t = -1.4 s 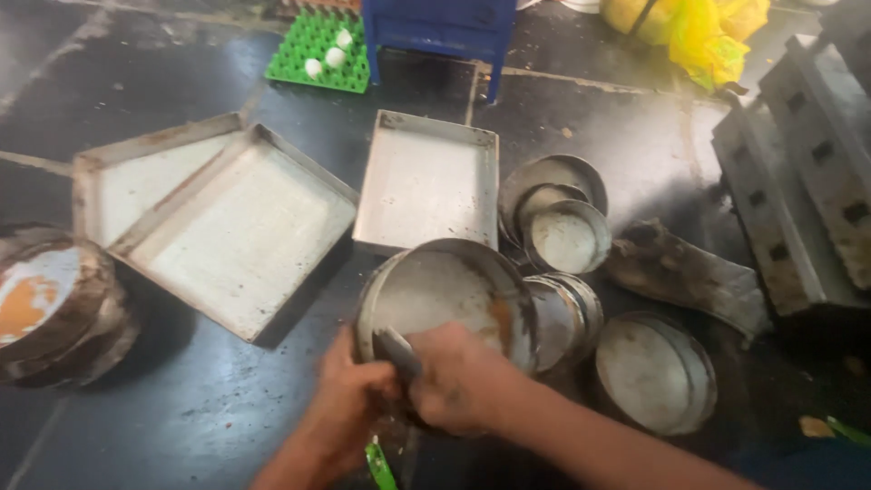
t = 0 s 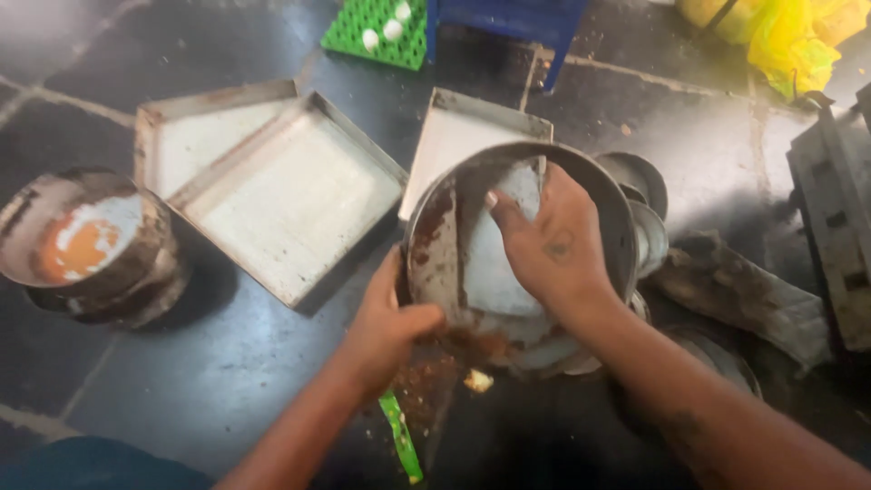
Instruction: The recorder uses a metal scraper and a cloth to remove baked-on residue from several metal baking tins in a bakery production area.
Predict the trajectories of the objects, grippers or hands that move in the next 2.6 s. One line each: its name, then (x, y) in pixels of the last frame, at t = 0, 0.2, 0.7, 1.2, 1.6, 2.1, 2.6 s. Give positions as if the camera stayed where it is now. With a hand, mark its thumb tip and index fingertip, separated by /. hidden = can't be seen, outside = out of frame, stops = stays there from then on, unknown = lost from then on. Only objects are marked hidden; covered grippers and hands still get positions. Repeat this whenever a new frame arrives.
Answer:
round metal cake tin: (517, 259) (540, 270) (556, 208) (382, 108) (418, 99) (454, 102) (472, 104)
flat metal scraper: (501, 242) (525, 252) (551, 194) (431, 81) (442, 54) (434, 25) (437, 25)
left hand: (438, 310)/(433, 239) (459, 320)/(443, 244) (488, 247)/(488, 210) (329, 124)/(347, 131) (365, 128)/(388, 119) (396, 121)/(395, 106) (416, 117)/(411, 91)
right hand: (493, 200)/(502, 180) (509, 203)/(520, 178) (529, 125)/(547, 105) (416, 62)/(433, 43) (445, 56)/(438, 4) (444, 35)/(447, 9) (437, 45)/(455, 15)

